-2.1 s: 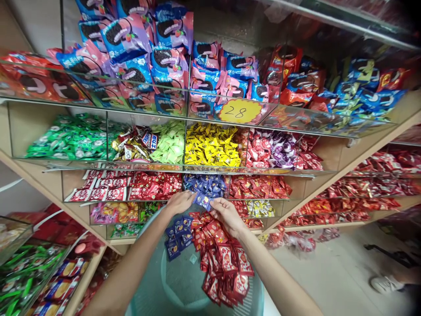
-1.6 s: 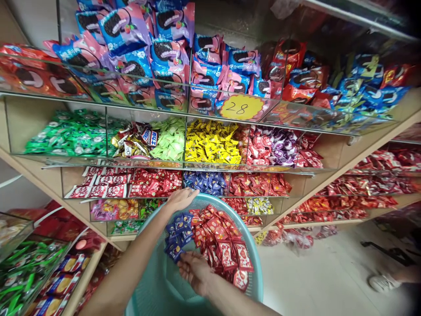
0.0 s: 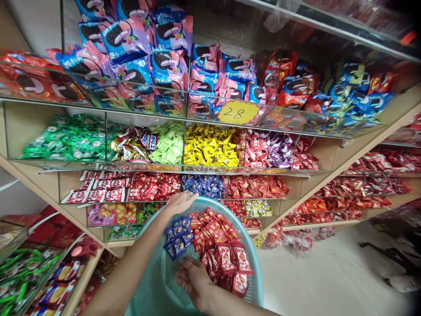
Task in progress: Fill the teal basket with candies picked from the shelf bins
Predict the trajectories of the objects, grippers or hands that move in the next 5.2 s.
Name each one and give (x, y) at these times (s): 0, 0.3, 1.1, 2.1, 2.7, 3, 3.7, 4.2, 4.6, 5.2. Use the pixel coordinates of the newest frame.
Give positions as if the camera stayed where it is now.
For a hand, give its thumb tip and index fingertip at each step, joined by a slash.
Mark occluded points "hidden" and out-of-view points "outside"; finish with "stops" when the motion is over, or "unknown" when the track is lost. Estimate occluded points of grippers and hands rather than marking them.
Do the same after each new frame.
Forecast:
teal plastic basket: (195, 272) (196, 272) (196, 271) (195, 274) (195, 275) (195, 273) (199, 260) (197, 268) (197, 268) (196, 276)
blue candy packet: hidden hidden hidden (203, 212) (192, 218) (187, 219) stops
blue candy packet: hidden hidden hidden hidden hidden hidden hidden hidden (215, 189) (200, 205)
right hand: (181, 255)/(185, 258) (213, 197)/(211, 196) (225, 190)/(222, 184) (209, 213)/(208, 205) (190, 223)/(190, 212) (187, 219)/(183, 212) (205, 191)/(202, 192) (207, 182)/(207, 183) (214, 184)/(215, 187) (208, 209)/(208, 209)

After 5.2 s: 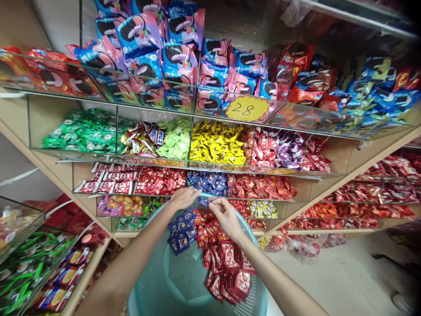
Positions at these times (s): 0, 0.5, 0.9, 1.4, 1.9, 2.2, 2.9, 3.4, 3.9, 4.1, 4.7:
teal plastic basket: (198, 270) (199, 270) (198, 272) (198, 273) (197, 273) (197, 269) (200, 259) (201, 254) (201, 246) (202, 245) (203, 249)
blue candy packet: (204, 201) (201, 206) (196, 213) (185, 223) (183, 229) (176, 228) (176, 224) hidden hidden hidden hidden
blue candy packet: hidden hidden hidden hidden hidden hidden hidden hidden hidden (216, 178) (208, 192)
right hand: (212, 205)/(212, 206) (204, 212)/(203, 202) (203, 213)/(202, 211) (187, 226)/(186, 219) (187, 234)/(185, 224) (180, 229)/(174, 223) (182, 232)/(174, 223) (195, 216)/(191, 215) (206, 183)/(206, 187) (212, 179)/(210, 182) (213, 190)/(214, 194)

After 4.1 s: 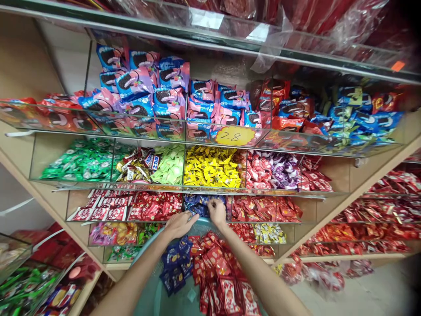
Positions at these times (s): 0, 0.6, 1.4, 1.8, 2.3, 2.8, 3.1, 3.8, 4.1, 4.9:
teal plastic basket: (199, 284) (201, 289) (200, 285) (196, 297) (195, 310) (192, 307) (196, 299) (204, 290) (197, 295) outside
blue candy packet: (211, 204) (203, 220) (199, 215) (199, 217) (195, 263) (187, 291) (190, 292) (185, 298) stops
left hand: (199, 216)/(194, 223) (193, 218)/(194, 222) (195, 216)/(193, 221) (196, 217)/(194, 222) (197, 221)/(195, 222) (197, 221)/(194, 223) (197, 221)/(194, 223) (196, 221)/(193, 225) (188, 223)/(185, 227) (187, 221)/(185, 227)
right hand: (209, 202)/(208, 205) (211, 216)/(212, 219) (206, 211)/(207, 215) (206, 210)/(209, 213) (201, 252)/(203, 257) (190, 271)/(190, 276) (193, 271)/(190, 275) (217, 205)/(215, 200) (210, 207)/(209, 198) (196, 230)/(199, 228)

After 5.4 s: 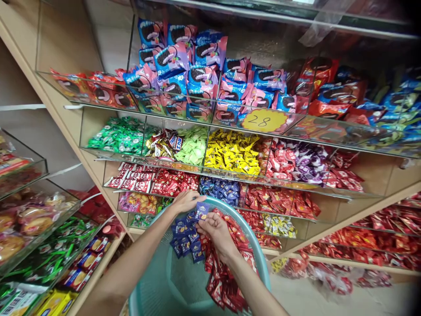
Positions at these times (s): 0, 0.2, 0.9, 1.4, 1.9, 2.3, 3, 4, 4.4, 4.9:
teal plastic basket: (199, 270) (199, 270) (199, 273) (199, 271) (198, 269) (202, 257) (205, 252) (205, 254) (203, 254) (202, 257)
blue candy packet: (202, 211) (201, 217) (187, 253) (186, 259) (186, 262) stops
blue candy packet: hidden hidden hidden hidden hidden hidden hidden (223, 200) (204, 211) (195, 227)
right hand: (202, 221)/(203, 218) (201, 225)/(203, 223) (184, 253)/(193, 252) (187, 262)/(194, 262) (185, 268)/(192, 263) (193, 269)/(197, 260) (228, 189)/(227, 183) (221, 201)/(220, 197) (207, 218)/(205, 212) (196, 233)/(198, 224)

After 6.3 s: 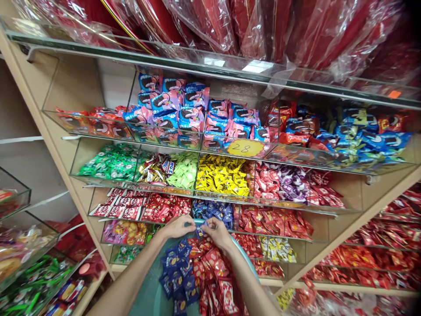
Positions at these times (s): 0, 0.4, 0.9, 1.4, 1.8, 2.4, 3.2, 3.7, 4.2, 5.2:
teal plastic basket: (197, 284) (197, 284) (197, 300) (193, 311) stops
blue candy packet: (201, 230) (203, 226) (206, 225) (178, 279) (182, 268) hidden hidden hidden hidden hidden
right hand: (202, 225)/(206, 225) (206, 218)/(209, 222) (212, 216)/(213, 220) (178, 282)/(178, 286) (184, 276)/(183, 277) outside/(183, 315) outside (180, 287)/(178, 274) (182, 293)/(178, 287) (179, 289)/(176, 279)

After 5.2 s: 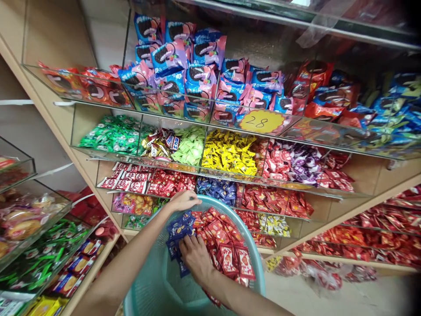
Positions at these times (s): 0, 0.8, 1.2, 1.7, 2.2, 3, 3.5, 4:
teal plastic basket: (194, 269) (197, 260) (197, 262) (195, 264) (196, 263) (196, 265) (195, 268) (194, 269)
blue candy packet: hidden hidden hidden (231, 195) (203, 200) (205, 201) (210, 200) (188, 236)
left hand: (201, 201)/(196, 206) (202, 201)/(196, 205) (202, 201)/(197, 205) (201, 202)/(200, 205) (200, 204)/(200, 204) (201, 202)/(198, 206) (195, 203)/(199, 205) (193, 203)/(198, 205)
right hand: (183, 252)/(180, 244) (229, 188)/(232, 182) (230, 188)/(232, 184) (226, 196)/(228, 194) (205, 203)/(208, 199) (210, 193)/(211, 197) (213, 194)/(214, 197) (189, 237)/(189, 239)

